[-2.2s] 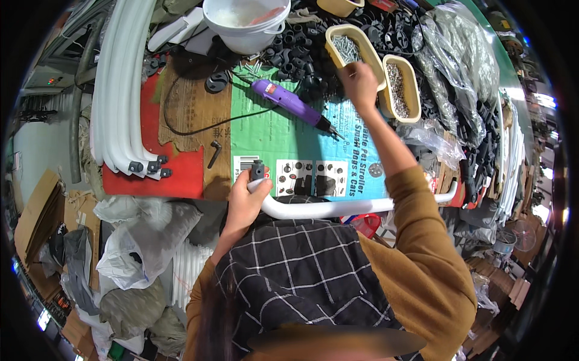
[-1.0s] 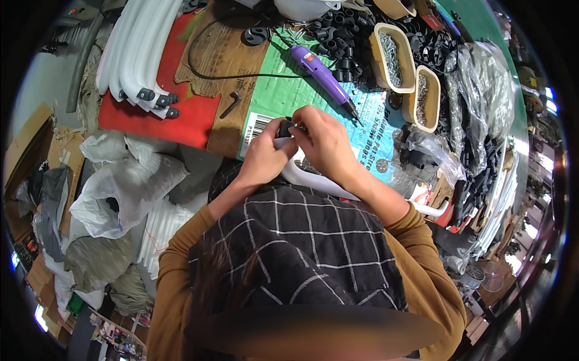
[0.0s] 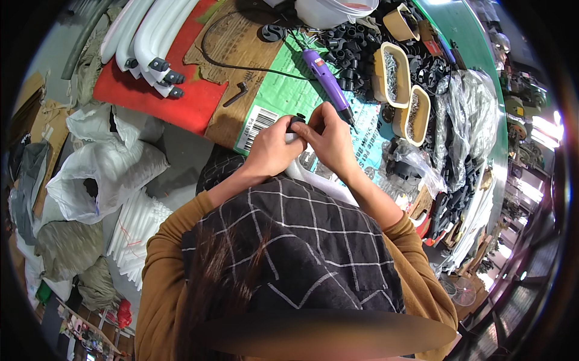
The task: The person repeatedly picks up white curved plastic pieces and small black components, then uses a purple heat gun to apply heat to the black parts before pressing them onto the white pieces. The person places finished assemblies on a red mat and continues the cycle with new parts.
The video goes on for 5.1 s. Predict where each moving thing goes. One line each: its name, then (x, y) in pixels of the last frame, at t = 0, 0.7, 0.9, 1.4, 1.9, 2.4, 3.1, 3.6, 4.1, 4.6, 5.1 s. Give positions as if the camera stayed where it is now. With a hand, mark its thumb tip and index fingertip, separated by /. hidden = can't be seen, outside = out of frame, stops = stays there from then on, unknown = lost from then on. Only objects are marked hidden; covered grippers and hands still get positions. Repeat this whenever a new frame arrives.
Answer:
white curved tube with black end fitting: (340, 192) (348, 178) (347, 178) (347, 178) (347, 178) (347, 178) (354, 189) (317, 178) (306, 173) (291, 169) (311, 194)
purple electric screwdriver: (327, 81) (327, 81) (327, 81) (327, 81) (327, 81) (327, 81) (327, 81) (327, 81) (321, 77) (357, 78) (426, 138)
black L-shaped socket wrench: (236, 95) (236, 95) (245, 88) (268, 98) (296, 140) (274, 142) (248, 123) (267, 141) (264, 146) (265, 146) (264, 152)
left hand: (307, 139)/(296, 124) (278, 114)/(269, 106) (256, 99)/(249, 87) (264, 83)/(269, 86) (302, 114)/(304, 125) (287, 127)/(286, 129) (251, 109)/(263, 116) (288, 120)/(291, 135) (281, 124)/(300, 143) (277, 120)/(296, 143) (277, 122)/(293, 147)
right hand: (297, 125)/(313, 125) (358, 119)/(361, 120) (349, 107)/(354, 108) (355, 108)/(356, 112) (310, 127)/(311, 122) (285, 129)/(281, 120) (289, 111)/(286, 122) (308, 127)/(299, 132) (323, 102)/(325, 104) (343, 97)/(361, 78) (455, 161)/(444, 96)

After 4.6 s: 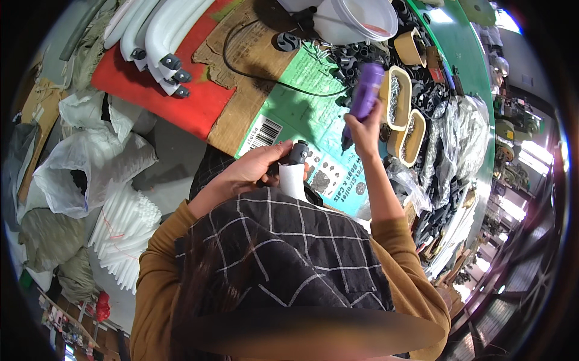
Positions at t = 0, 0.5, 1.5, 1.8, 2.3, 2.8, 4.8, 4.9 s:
white curved tube with black end fitting: (293, 183) (310, 208) (309, 208) (304, 189) (340, 217) (334, 221) (289, 117) (292, 117)
purple electric screwdriver: (364, 99) (434, 192) (433, 198) (441, 209) (343, 98) (339, 110) stops
black L-shaped socket wrench: (277, 164) (275, 169) (282, 170) (293, 174) (322, 184) (328, 183) (243, 72) (243, 72)
left hand: (288, 137)/(303, 161) (288, 139)/(300, 164) (296, 145)/(304, 164) (309, 143)/(316, 165) (340, 191)/(334, 200) (338, 200)/(333, 199) (290, 123)/(294, 133) (295, 130)/(296, 138)
right hand: (347, 116)/(367, 99) (453, 208)/(454, 150) (441, 212)/(448, 146) (476, 237)/(483, 168) (336, 113)/(358, 105) (379, 214)/(381, 217) (326, 116)/(331, 111) (310, 135)/(313, 129)

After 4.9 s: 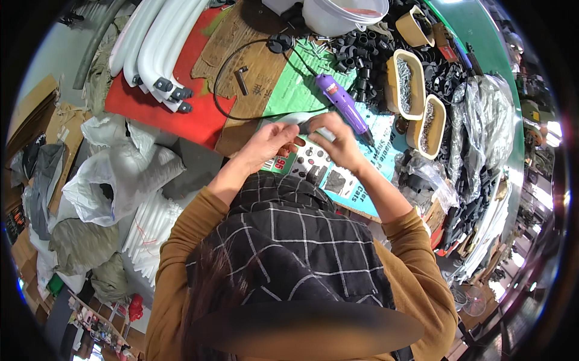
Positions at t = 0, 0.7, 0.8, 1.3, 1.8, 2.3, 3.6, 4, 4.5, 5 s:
white curved tube with black end fitting: (294, 118) (345, 138) (345, 139) (348, 136) (346, 141) (344, 140) (343, 150) stops
left hand: (295, 131)/(300, 139) (282, 145)/(275, 135) (284, 144)/(276, 133) (290, 143)/(277, 129) (290, 141)/(275, 131) (287, 143)/(273, 138) (279, 136)/(268, 136) (280, 137)/(269, 133) stops
right hand: (314, 135)/(316, 129) (299, 124)/(295, 111) (300, 123)/(295, 110) (299, 117)/(298, 106) (297, 126)/(294, 113) (292, 129)/(292, 114) (341, 76)/(343, 72) (281, 133)/(284, 129) (278, 138)/(283, 135) (281, 137)/(282, 134)

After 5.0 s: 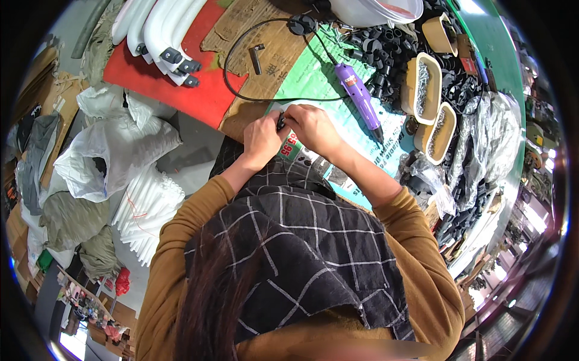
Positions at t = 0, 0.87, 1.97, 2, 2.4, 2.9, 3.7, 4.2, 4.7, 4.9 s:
white curved tube with black end fitting: (351, 142) (350, 141) (320, 125) (320, 125) (293, 105) (295, 105) (373, 170) (298, 108) stops
purple electric screwdriver: (359, 97) (356, 93) (362, 98) (361, 97) (361, 94) (357, 94) (351, 81) (367, 93) (363, 103) (360, 110)
right hand: (291, 123)/(293, 119) (351, 103)/(367, 85) (333, 95)/(345, 70) (332, 95)/(345, 70) (327, 92)/(335, 72) (325, 95)/(338, 66) (332, 89)/(335, 65) (331, 86)/(347, 70) (324, 99)/(346, 75) (320, 104)/(345, 78)

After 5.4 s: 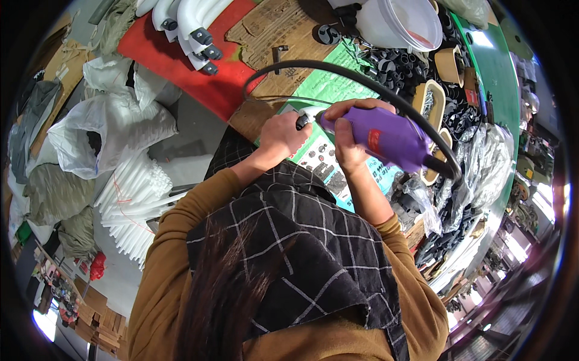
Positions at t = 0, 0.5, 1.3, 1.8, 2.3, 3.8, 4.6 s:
white curved tube with black end fitting: (312, 112) (345, 141) (343, 139) (338, 134) (332, 134) (359, 166) (359, 166)
purple electric screwdriver: (375, 134) (387, 96) (399, 106) (390, 101) (381, 101) (336, 71) (336, 71)
black L-shaped socket wrench: (277, 57) (277, 57) (277, 57) (277, 57) (277, 57) (286, 19) (292, 93)
left hand: (308, 125)/(295, 127) (308, 125)/(293, 124) (308, 125)/(294, 127) (307, 129)/(295, 127) (305, 130)/(295, 126) (275, 21)/(274, 12) (289, 96)/(291, 95)
right hand: (332, 116)/(358, 98) (417, 103)/(382, 77) (396, 97)/(384, 80) (377, 92)/(373, 77) (367, 97)/(364, 81) (368, 123)/(369, 124) (326, 122)/(320, 122)

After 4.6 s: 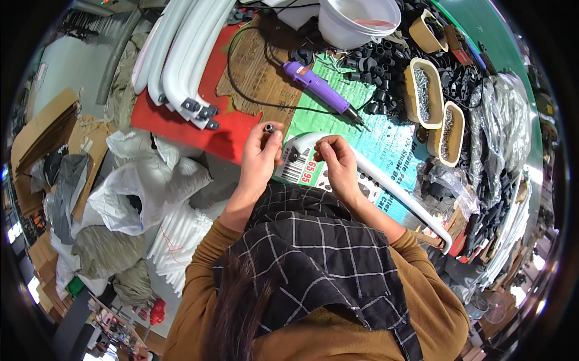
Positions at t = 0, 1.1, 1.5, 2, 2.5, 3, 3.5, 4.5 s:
white curved tube with black end fitting: (375, 173) (375, 173) (369, 165) (371, 173) (369, 174) (374, 166) (372, 165) (326, 141)
purple electric screwdriver: (319, 88) (319, 88) (319, 88) (319, 88) (319, 88) (315, 85) (354, 105) (344, 123)
black L-shaped socket wrench: (268, 134) (250, 195) (245, 180) (282, 177) stops
left hand: (277, 132)/(281, 130) (283, 158)/(289, 157) (278, 159)/(279, 159) (300, 151)/(312, 152) (301, 153)/(313, 154) (296, 152)/(307, 153) (296, 153)/(310, 157) (298, 154)/(310, 159)
right hand: (321, 143)/(317, 144) (292, 158)/(287, 155) (302, 142)/(304, 128) (315, 130)/(308, 137) (313, 135)/(309, 137) (322, 107)/(331, 86) (339, 106)/(347, 85) (324, 134)/(326, 102)

